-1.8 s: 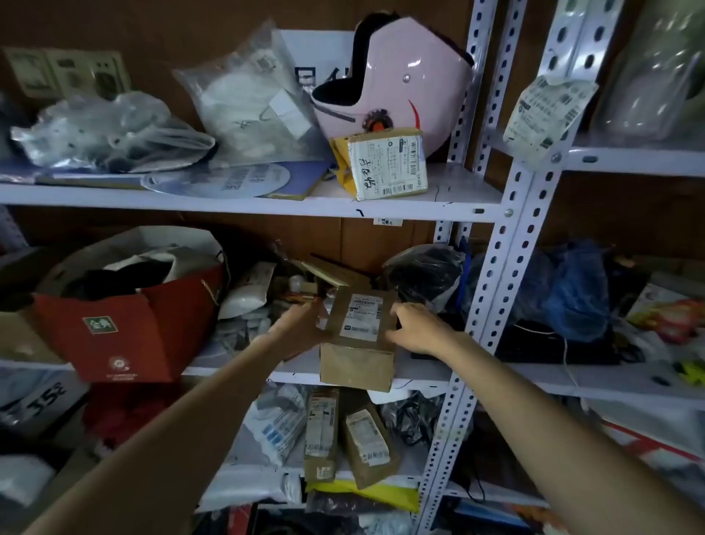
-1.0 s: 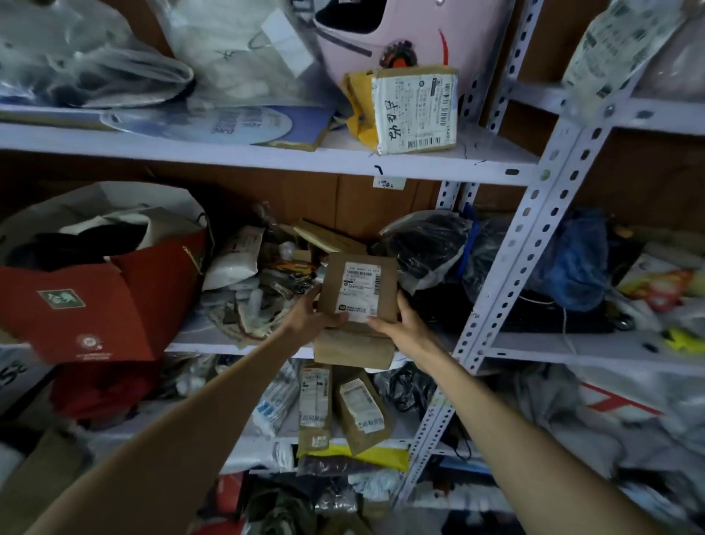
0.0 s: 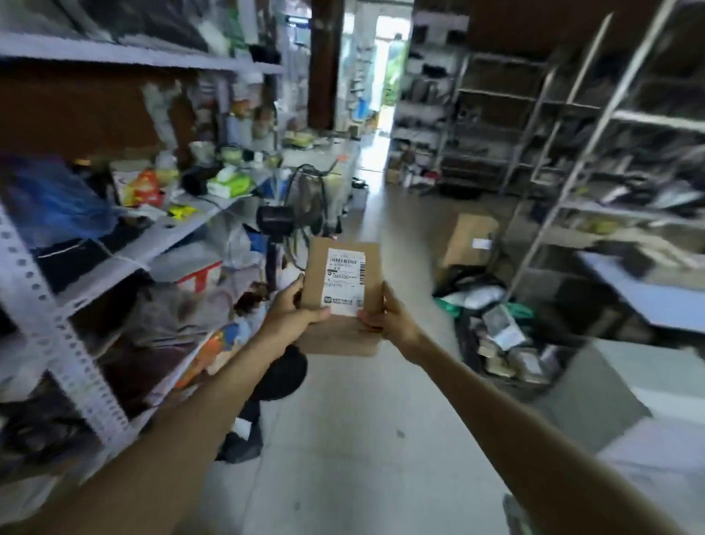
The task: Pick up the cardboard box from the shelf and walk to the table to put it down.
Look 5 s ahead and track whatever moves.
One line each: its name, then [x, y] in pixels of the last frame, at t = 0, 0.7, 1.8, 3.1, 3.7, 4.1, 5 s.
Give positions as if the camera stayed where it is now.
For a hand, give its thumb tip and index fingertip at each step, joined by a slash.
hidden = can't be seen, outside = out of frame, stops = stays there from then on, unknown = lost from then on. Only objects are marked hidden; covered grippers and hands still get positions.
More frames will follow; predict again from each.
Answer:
brown cardboard box with white label: [343, 293] outside outside outside outside outside outside
left hand: [329, 316]/[320, 282] [698, 384]/[686, 344] outside outside outside outside outside
right hand: [352, 317]/[367, 280] outside outside outside outside outside outside

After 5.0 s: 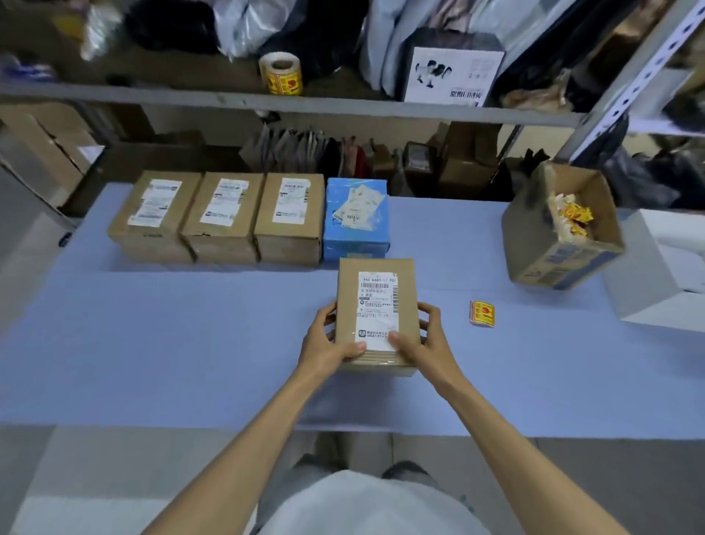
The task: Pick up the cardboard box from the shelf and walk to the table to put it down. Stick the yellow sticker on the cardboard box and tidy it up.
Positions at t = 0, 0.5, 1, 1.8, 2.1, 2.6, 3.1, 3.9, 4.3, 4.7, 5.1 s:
yellow fragile sticker: [483, 313] [483, 313] [483, 313] [482, 309] [466, 318] [405, 270] [396, 283] [402, 282] [406, 277] [401, 268] [392, 276]
left hand: [368, 348]/[341, 304] [370, 324]/[348, 289] [363, 306]/[345, 281] [363, 302]/[347, 282] [364, 302]/[347, 281] [418, 267]/[413, 264] [386, 272]/[387, 268] [382, 274]/[385, 276] [390, 281]/[391, 284] [387, 276]/[390, 278] [390, 273]/[395, 275]
right hand: [389, 331]/[412, 304] [397, 319]/[414, 289] [396, 314]/[410, 285] [475, 321]/[487, 318] [475, 340]/[470, 336] [412, 286]/[414, 272] [404, 285]/[405, 282] [411, 285]/[411, 282] [415, 275]/[418, 266] [406, 270]/[405, 266] [401, 271]/[393, 272]

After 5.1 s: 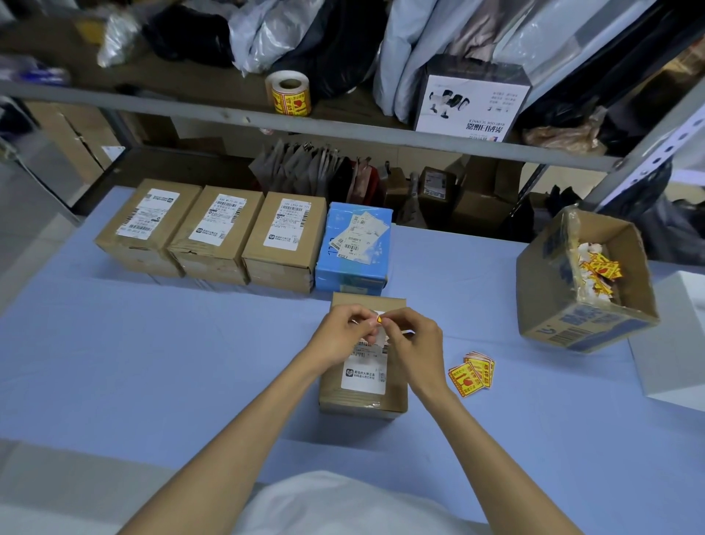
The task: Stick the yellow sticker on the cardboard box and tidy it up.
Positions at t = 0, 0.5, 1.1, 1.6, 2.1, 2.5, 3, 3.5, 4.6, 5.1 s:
yellow fragile sticker: [379, 323] [376, 329] [376, 329] [376, 326] [397, 316] [387, 317] [396, 330] [384, 316] [390, 352] [388, 357]
left hand: [376, 319]/[381, 322] [376, 321]/[378, 323] [375, 323]/[377, 327] [384, 317]/[375, 328] [348, 314]/[343, 311] [346, 293]/[354, 315] [392, 321]/[389, 317] [378, 309]/[375, 313] [378, 344]/[375, 344] [375, 351]/[370, 346]
right hand: [387, 319]/[378, 320] [380, 323]/[378, 324] [384, 320]/[378, 326] [380, 321]/[376, 324] [417, 312]/[413, 317] [406, 314]/[402, 319] [407, 324]/[402, 328] [396, 314]/[395, 318] [399, 348]/[401, 350] [398, 352]/[410, 340]

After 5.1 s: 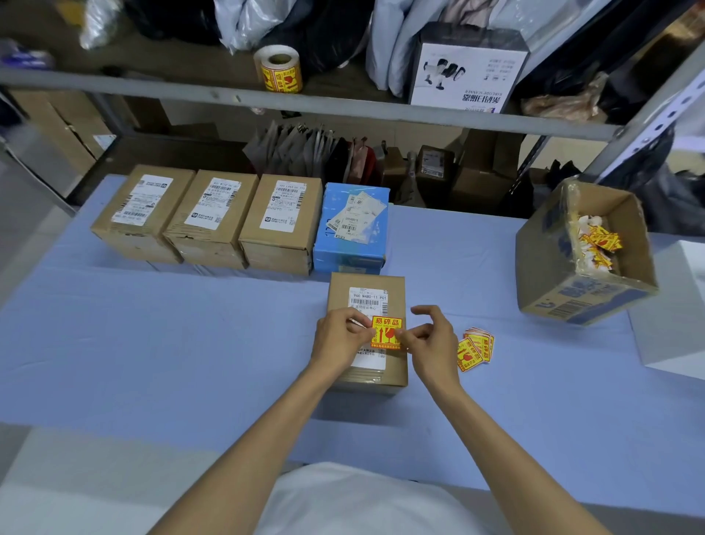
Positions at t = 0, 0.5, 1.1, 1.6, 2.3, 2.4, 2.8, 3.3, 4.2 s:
white sticker backing paper: hidden hidden hidden hidden [362, 290] [364, 288] [381, 285] [374, 271] [454, 254]
left hand: [374, 328]/[370, 324] [376, 334]/[356, 316] [382, 340]/[381, 327] [378, 344]/[377, 320] [364, 288]/[357, 279] [368, 283]/[363, 279] [380, 280]/[383, 271] [376, 256]/[371, 260] [453, 250]/[449, 250]
right hand: [397, 328]/[409, 316] [395, 332]/[412, 324] [383, 337]/[381, 325] [393, 336]/[388, 325] [363, 298]/[363, 283] [362, 290]/[363, 285] [382, 281]/[385, 283] [373, 269]/[374, 260] [456, 249]/[451, 259]

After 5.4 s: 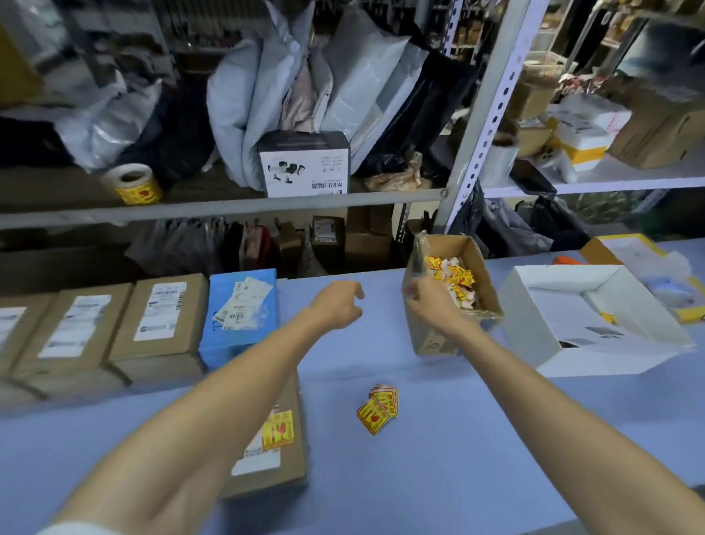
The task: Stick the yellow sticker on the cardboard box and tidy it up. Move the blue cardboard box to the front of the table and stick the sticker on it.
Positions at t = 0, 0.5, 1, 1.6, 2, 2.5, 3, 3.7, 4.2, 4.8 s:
brown cardboard box with white label: [262, 439] [261, 425] [284, 403] [321, 309] [330, 298] [326, 298] [332, 300] stops
blue cardboard box: [241, 314] [241, 314] [241, 314] [241, 314] [241, 314] [242, 310] [253, 320] [267, 417] [273, 418] [274, 417]
yellow fragile sticker: [278, 429] [278, 429] [301, 411] [338, 310] [345, 296] [334, 290] [345, 296] stops
left hand: [357, 305]/[359, 292] [250, 405]/[208, 394] [270, 419]/[243, 387] [312, 322]/[291, 295] [316, 307]/[303, 287] [256, 306]/[243, 294] [247, 332]/[206, 322] [250, 440]/[228, 411] [253, 440]/[240, 394] [254, 437]/[237, 390]
right hand: [413, 298]/[407, 292] [291, 394]/[300, 381] [294, 421]/[312, 380] [339, 321]/[340, 303] [347, 300]/[347, 285] [329, 292]/[328, 274] [257, 331]/[287, 309] [281, 422]/[293, 390] [287, 437]/[306, 384] [358, 399]/[372, 385]

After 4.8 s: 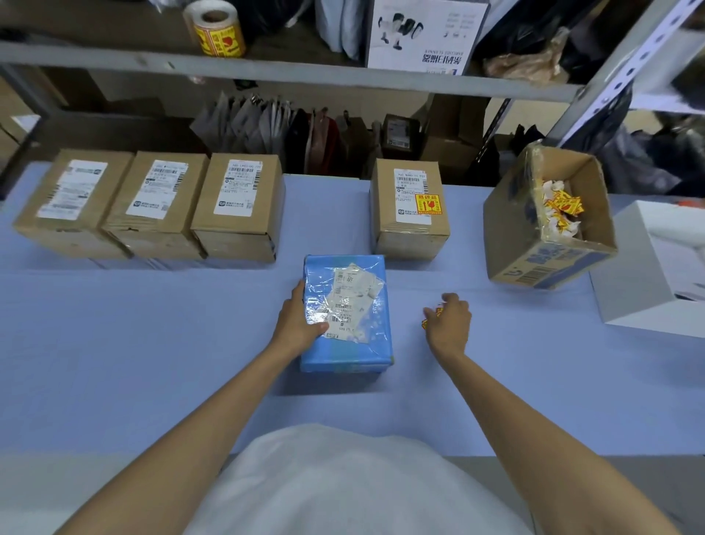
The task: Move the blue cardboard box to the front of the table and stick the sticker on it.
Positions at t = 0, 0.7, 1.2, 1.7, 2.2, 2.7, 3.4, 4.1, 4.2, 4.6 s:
yellow fragile sticker: [434, 318] [429, 310] [350, 278] [362, 278] [363, 279] [352, 279] [349, 284] [361, 273] [356, 274] [350, 274]
left hand: [327, 326]/[311, 281] [327, 314]/[308, 266] [338, 270]/[336, 271] [339, 287]/[340, 286] [340, 290]/[343, 291] [342, 293]/[346, 293] [340, 284]/[343, 284] [312, 282]/[315, 277] [313, 276]/[320, 273] [306, 279]/[318, 263]
right hand: [428, 310]/[442, 300] [426, 304]/[431, 302] [345, 289]/[353, 279] [361, 273]/[360, 269] [361, 272]/[362, 269] [363, 280]/[353, 280] [355, 279]/[348, 283] [385, 269]/[376, 270] [382, 269]/[373, 270] [374, 269]/[366, 270]

